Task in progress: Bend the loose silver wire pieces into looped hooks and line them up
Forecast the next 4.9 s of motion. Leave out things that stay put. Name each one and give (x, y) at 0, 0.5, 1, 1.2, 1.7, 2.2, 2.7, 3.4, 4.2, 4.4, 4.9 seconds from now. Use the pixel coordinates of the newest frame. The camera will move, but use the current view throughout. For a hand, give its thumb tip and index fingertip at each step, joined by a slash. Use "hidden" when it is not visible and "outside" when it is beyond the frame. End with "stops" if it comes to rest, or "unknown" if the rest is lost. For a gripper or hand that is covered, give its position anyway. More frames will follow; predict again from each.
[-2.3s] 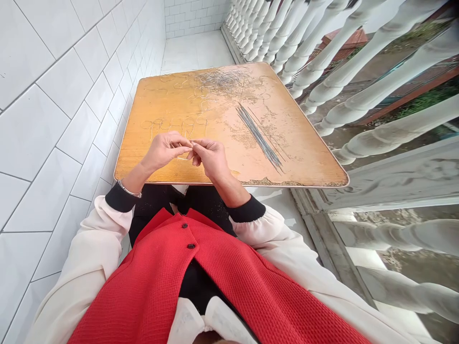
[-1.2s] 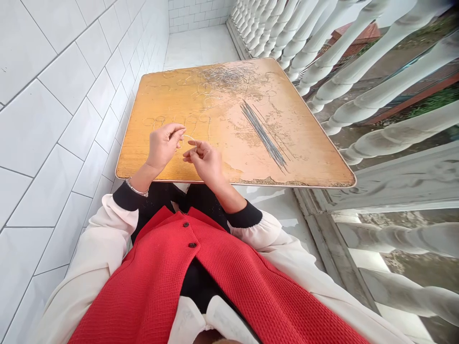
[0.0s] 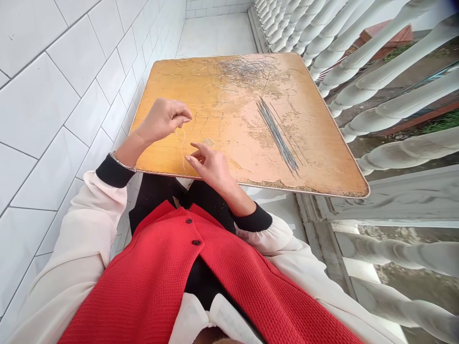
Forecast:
thin silver wire piece: (184, 141) (185, 136) (188, 146) (193, 151) (193, 150) (194, 150) (191, 147) (196, 146) (198, 152) stops
left hand: (185, 121)/(188, 124) (187, 123)/(189, 127) (192, 129)/(193, 131) (197, 122)/(194, 125) (191, 138)/(190, 139) (193, 138)/(190, 139) (185, 134)/(191, 132) (185, 138)/(193, 134) (189, 137)/(194, 134) (191, 138)/(196, 133) (195, 134)/(193, 133)
right hand: (184, 158)/(186, 146) (187, 148)/(181, 137) (183, 143)/(182, 141) (186, 139)/(188, 146) (188, 137)/(190, 145) (191, 136)/(192, 142) (189, 140)/(191, 148) (195, 136)/(193, 134) (196, 138)/(197, 143) (195, 139)/(195, 144) (196, 139)/(200, 146)

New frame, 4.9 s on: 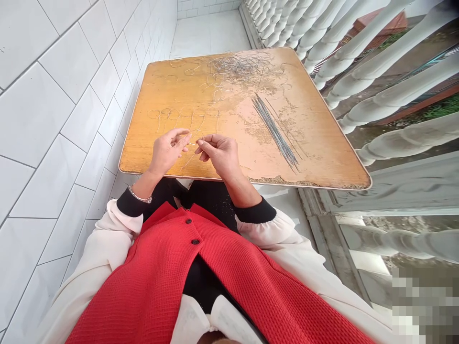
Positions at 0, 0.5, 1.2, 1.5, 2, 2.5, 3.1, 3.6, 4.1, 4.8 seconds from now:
thin silver wire piece: (196, 149) (193, 146) (193, 137) (187, 134) (184, 135) (182, 137) (185, 140) (198, 138) (203, 138) (203, 133)
left hand: (191, 135)/(190, 133) (202, 134)/(196, 144) (197, 123)/(197, 129) (192, 115)/(192, 123) (189, 117)/(186, 126) (186, 117)/(185, 125) (189, 120)/(191, 128) (205, 137)/(198, 143) (200, 123)/(197, 130) (204, 121)/(199, 134)
right hand: (193, 139)/(197, 146) (193, 134)/(193, 138) (193, 131)/(191, 138) (180, 153)/(179, 151) (186, 160)/(178, 155) (185, 164)/(176, 161) (182, 153)/(180, 158) (197, 129)/(197, 135) (201, 117)/(207, 128) (202, 116)/(203, 127)

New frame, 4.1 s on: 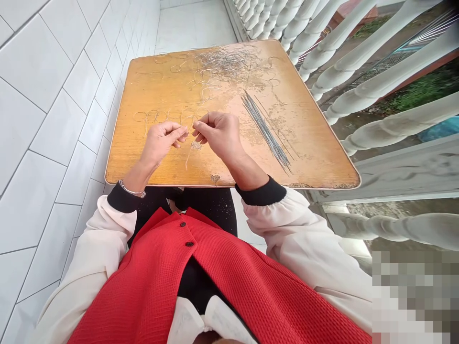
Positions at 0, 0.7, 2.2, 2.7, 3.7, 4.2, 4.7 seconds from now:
thin silver wire piece: (191, 143) (191, 138) (192, 147) (196, 152) (194, 142) (194, 151) (192, 153)
left hand: (188, 128)/(185, 136) (192, 125)/(188, 139) (185, 133)/(184, 136) (190, 139)/(189, 119) (187, 133)/(191, 135) (188, 133)/(189, 141) (186, 133)/(188, 136)
right hand: (188, 121)/(196, 133) (189, 120)/(191, 131) (196, 136)/(193, 142) (189, 138)/(196, 148) (193, 134)/(195, 138) (191, 131)/(195, 137) (188, 135)/(195, 144)

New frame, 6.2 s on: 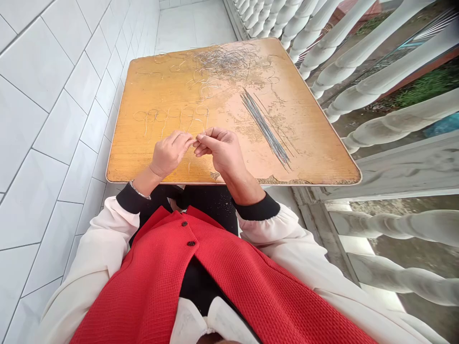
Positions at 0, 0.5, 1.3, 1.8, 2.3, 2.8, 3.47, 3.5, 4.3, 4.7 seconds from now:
thin silver wire piece: (193, 148) (193, 147) (196, 140) (200, 141) (203, 140) (204, 137) (200, 150) (200, 150) (194, 146) (191, 131)
left hand: (192, 139)/(191, 140) (195, 139)/(193, 137) (189, 137)/(188, 129) (195, 156)/(199, 154) (196, 161)/(202, 156) (200, 162)/(203, 157) (186, 127)/(185, 124) (188, 125)/(186, 125) (193, 120)/(190, 132) (186, 107)/(186, 123)
right hand: (190, 133)/(198, 141) (193, 131)/(198, 140) (191, 130)/(197, 140) (195, 127)/(200, 135) (199, 122)/(203, 132) (203, 117)/(205, 129) (191, 133)/(196, 139) (190, 134)/(195, 140) (189, 145)/(188, 147) (187, 157)/(182, 153)

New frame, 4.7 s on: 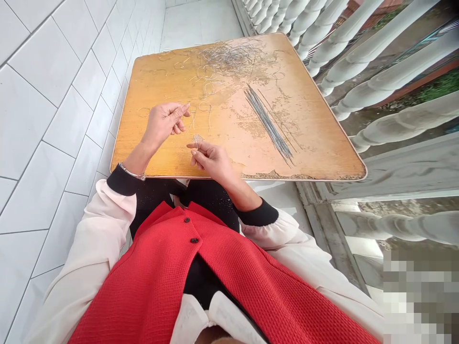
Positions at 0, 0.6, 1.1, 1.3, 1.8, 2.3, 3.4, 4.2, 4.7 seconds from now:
thin silver wire piece: (194, 126) (184, 125) (191, 130) (196, 135) (197, 133) (195, 131) (196, 126) (196, 130) (194, 139)
left hand: (189, 102)/(189, 118) (180, 93)/(181, 112) (190, 96)/(188, 117) (195, 103)/(194, 121) (195, 114)/(191, 131) (190, 107)/(190, 125) (193, 125)/(195, 134) (190, 118)/(191, 126) (185, 129)/(188, 128)
right hand: (189, 152)/(184, 148) (186, 160)/(178, 152) (192, 141)/(191, 141) (186, 134)/(193, 139) (192, 125)/(198, 134) (192, 128)/(195, 133) (196, 128)/(195, 133) (195, 122)/(196, 132) (192, 133)/(198, 141)

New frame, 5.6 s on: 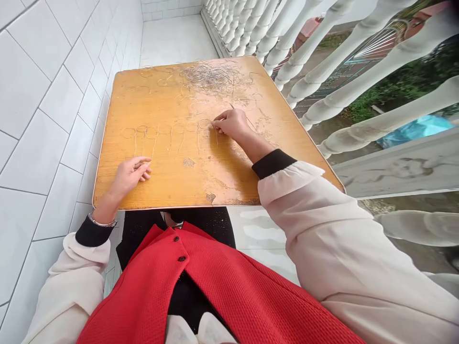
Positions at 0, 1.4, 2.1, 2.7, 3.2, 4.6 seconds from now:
left hand: (148, 164)/(151, 161) (198, 137)/(202, 140) (206, 128)/(211, 133) (173, 127)/(180, 125) (153, 136)/(158, 132) (156, 136)/(159, 133)
right hand: (215, 124)/(213, 127) (214, 156)/(209, 161) (212, 156)/(207, 161) (231, 134)/(221, 139) (206, 107)/(199, 106) (226, 41)/(219, 48)

